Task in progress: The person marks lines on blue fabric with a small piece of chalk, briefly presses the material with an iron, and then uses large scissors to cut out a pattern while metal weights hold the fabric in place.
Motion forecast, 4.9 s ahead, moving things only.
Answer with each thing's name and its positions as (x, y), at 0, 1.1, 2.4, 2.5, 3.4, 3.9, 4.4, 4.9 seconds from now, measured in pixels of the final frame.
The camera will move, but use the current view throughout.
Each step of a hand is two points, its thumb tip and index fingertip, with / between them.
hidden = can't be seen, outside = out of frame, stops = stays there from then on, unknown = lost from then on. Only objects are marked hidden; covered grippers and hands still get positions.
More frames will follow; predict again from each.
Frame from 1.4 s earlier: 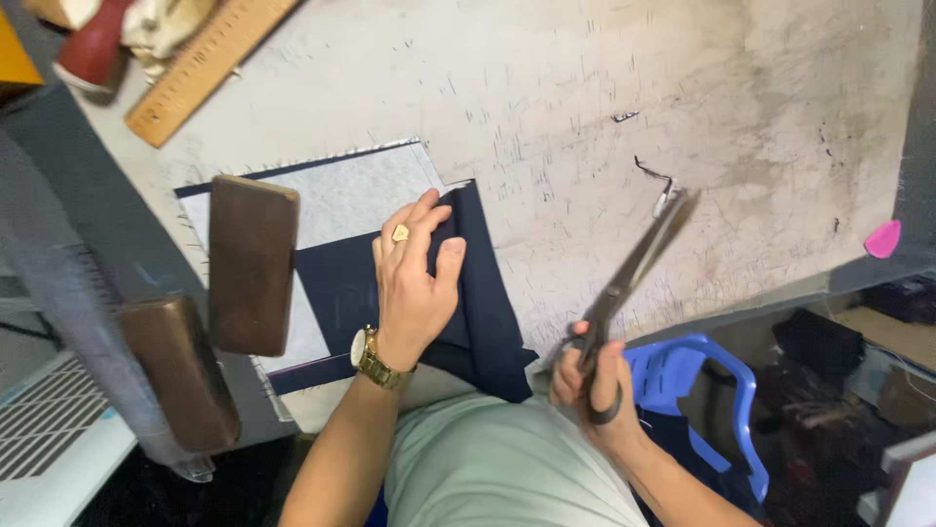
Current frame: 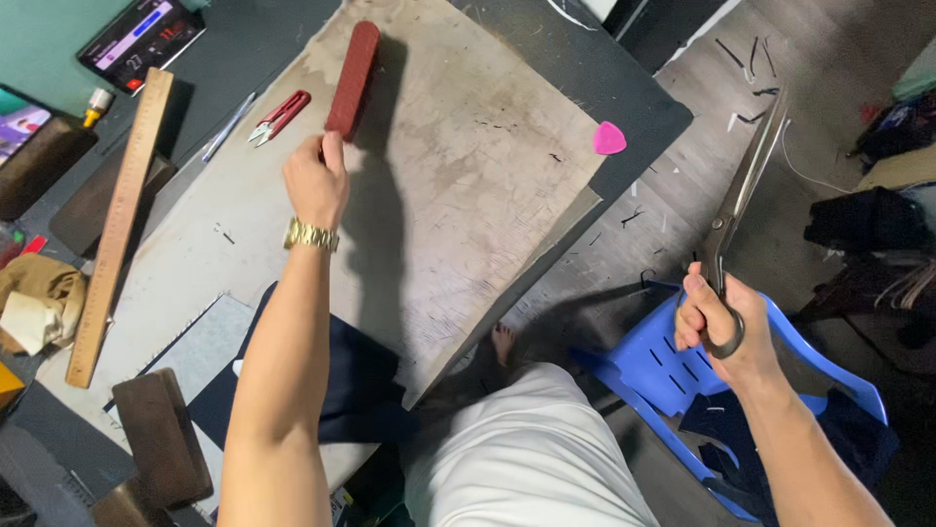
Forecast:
large tailor's scissors: (725, 234) (440, 236) (315, 230) (309, 227) (284, 234) (289, 238) (297, 233) (268, 255)
dark red clothes brush: (350, 85) (50, 263) hidden hidden hidden hidden hidden hidden
navy fabric with white interfacing: (333, 378) (333, 378) (303, 391) (308, 382) (311, 392) stops
left hand: (346, 146)/(347, 174) (216, 223)/(215, 231) (256, 327)/(222, 339) (269, 295)/(232, 321) (241, 320)/(251, 319) stops
right hand: (687, 275)/(684, 282) (451, 291)/(457, 285) (337, 234)/(365, 223) (326, 225)/(356, 222) (290, 229)/(319, 228) (295, 232)/(319, 231) (311, 227)/(326, 228) (280, 255)/(302, 249)

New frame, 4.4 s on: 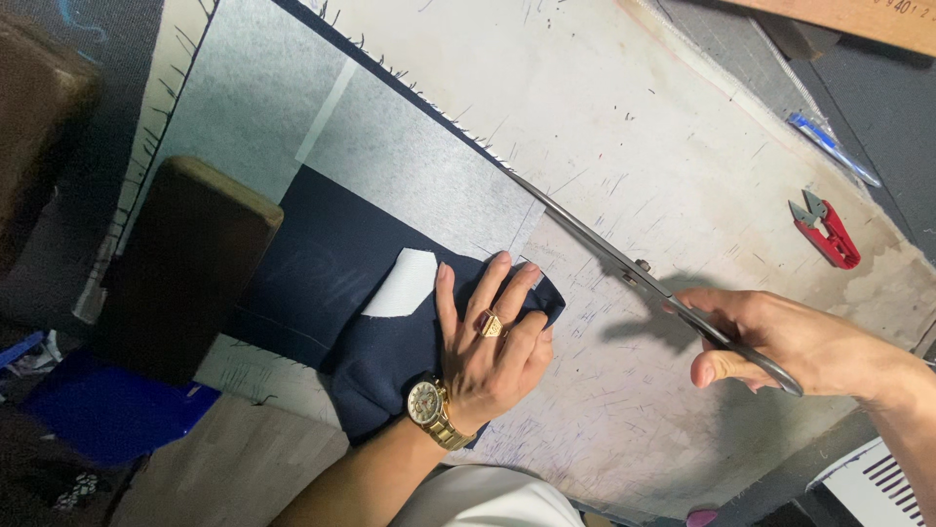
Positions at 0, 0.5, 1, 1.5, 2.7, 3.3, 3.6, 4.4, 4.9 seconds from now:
large tailor's scissors: (646, 281) (621, 261) (620, 261) (577, 226) (536, 186) (494, 158) (497, 155) (457, 129) (455, 127)
left hand: (546, 325)/(541, 322) (542, 322)/(540, 324) (539, 324)/(538, 324) (535, 321)/(536, 323) (528, 331)/(527, 336) stops
right hand: (684, 372)/(656, 333) (655, 362)/(631, 317) (662, 364)/(637, 322) (608, 337)/(617, 301) (563, 301)/(571, 263) (523, 280)/(528, 241) (522, 274)/(544, 246) (481, 253)/(511, 215) (479, 247)/(509, 223)

